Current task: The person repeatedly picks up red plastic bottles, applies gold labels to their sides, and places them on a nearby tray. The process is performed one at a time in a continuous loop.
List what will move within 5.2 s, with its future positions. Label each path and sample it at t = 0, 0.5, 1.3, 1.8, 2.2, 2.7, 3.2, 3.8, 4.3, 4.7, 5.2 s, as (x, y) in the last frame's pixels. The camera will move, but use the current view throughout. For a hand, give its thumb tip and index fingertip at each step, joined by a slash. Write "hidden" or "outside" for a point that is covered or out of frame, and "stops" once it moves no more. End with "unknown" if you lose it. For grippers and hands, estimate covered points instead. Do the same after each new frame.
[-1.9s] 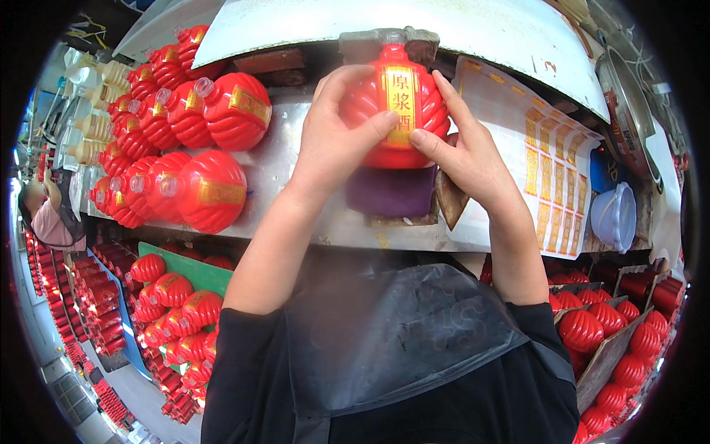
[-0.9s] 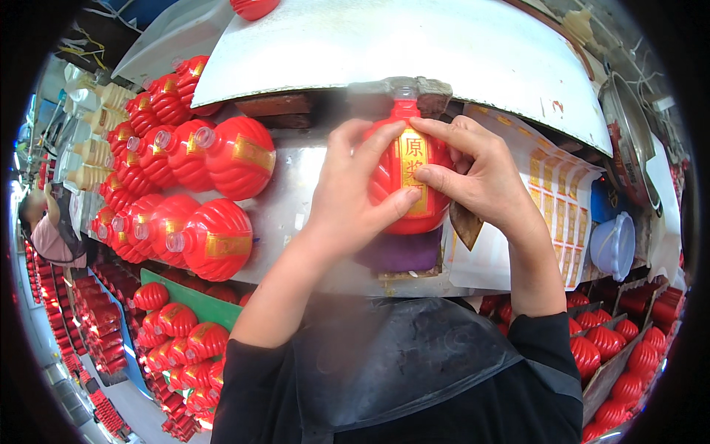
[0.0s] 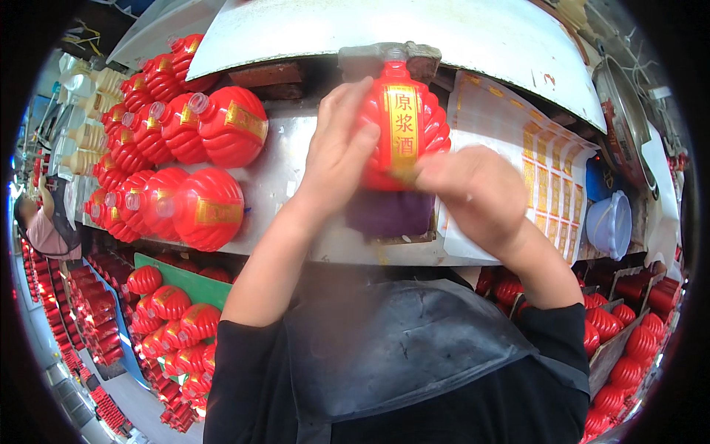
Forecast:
red ribbed bottle: (402, 130) (399, 130) (399, 132) (397, 122) (401, 137) (408, 155) (403, 156) (395, 144) (396, 146) (403, 150) (393, 155)
flat brown scraper: (408, 173) (439, 155) (447, 122) (382, 184) (404, 57) (424, 106) (445, 114) (398, 201) (452, 106) (463, 122) (425, 139)
left hand: (374, 128)/(366, 83) (368, 120)/(359, 82) (401, 161)/(357, 96) (351, 128)/(348, 88) (401, 122)/(370, 72) (421, 150)/(394, 68) (401, 111)/(395, 76) (388, 83)/(383, 63) (385, 79)/(386, 64) (385, 87)/(386, 67) (391, 97)/(379, 88)
right hand: (432, 179)/(425, 179) (437, 162)/(438, 135) (443, 130)/(447, 97) (404, 197)/(393, 192) (409, 52)/(401, 31) (432, 105)/(425, 69) (448, 110)/(445, 78) (428, 194)/(422, 194) (451, 107)/(456, 80) (470, 110)/(473, 91) (439, 160)/(437, 142)

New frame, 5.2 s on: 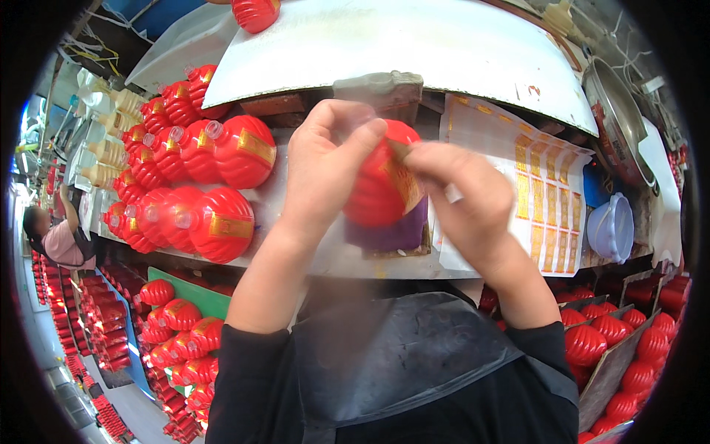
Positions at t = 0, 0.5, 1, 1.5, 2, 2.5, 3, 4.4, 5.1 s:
red ribbed bottle: (383, 174) (380, 169) (379, 164) (288, 4) (266, 7) outside (297, 2) stops
flat brown scraper: (406, 158) (414, 147) (442, 169) (533, 230) (598, 325) (649, 351) hidden hidden (519, 183)
red ribbed bottle: hidden hidden hidden hidden hidden (646, 343) (667, 303) (624, 117) (469, 184)
left hand: (377, 123)/(368, 115) (363, 119)/(355, 115) (357, 116)/(349, 109) outside outside outside (282, 33)/(290, 24) (329, 180)/(337, 169) (434, 216)/(454, 160)
right hand: (422, 176)/(415, 159) (422, 137)/(420, 115) (448, 169)/(444, 140) (546, 223)/(540, 201) (621, 278)/(611, 276) unknown

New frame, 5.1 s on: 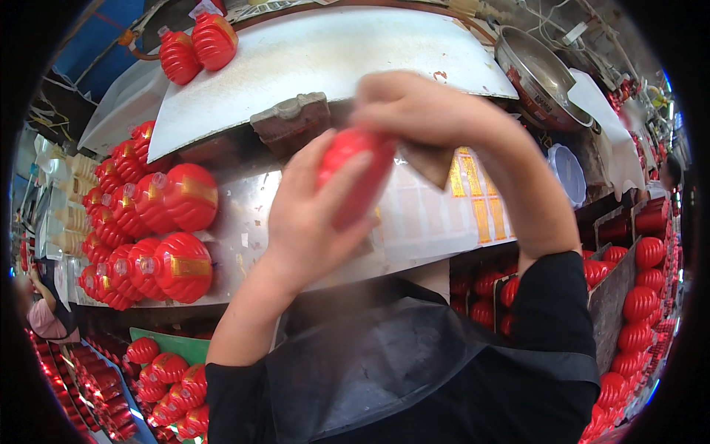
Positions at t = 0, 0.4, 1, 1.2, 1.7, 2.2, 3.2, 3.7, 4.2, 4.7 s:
flat brown scraper: (430, 162) (472, 232) (451, 289) (451, 285) (392, 186) (382, 189) (364, 192) (370, 215) (370, 218) (354, 131)
red ribbed bottle: (355, 172) (305, 167) (299, 171) (295, 170) (290, 163) (287, 158) (281, 158) (289, 166) stops
gold label: (456, 180) (455, 176) (448, 227) (448, 233) (339, 139) (313, 169) stops
left hand: (360, 214)/(359, 158) (294, 169)/(277, 132) (304, 175)/(274, 141) (301, 174)/(272, 140) (302, 166)/(273, 132) (307, 152)/(283, 132) (315, 180)/(298, 133) (305, 179)/(306, 141) (308, 180)/(308, 147) (313, 185)/(308, 146)
right hand: (353, 117)/(366, 122) (468, 194)/(466, 186) (442, 268)/(445, 241) (449, 262)/(446, 250) (360, 143)/(351, 142) (336, 218)/(322, 207) (326, 161)/(311, 129) (327, 179)/(325, 125) (326, 181)/(324, 125) (351, 104)/(335, 108)

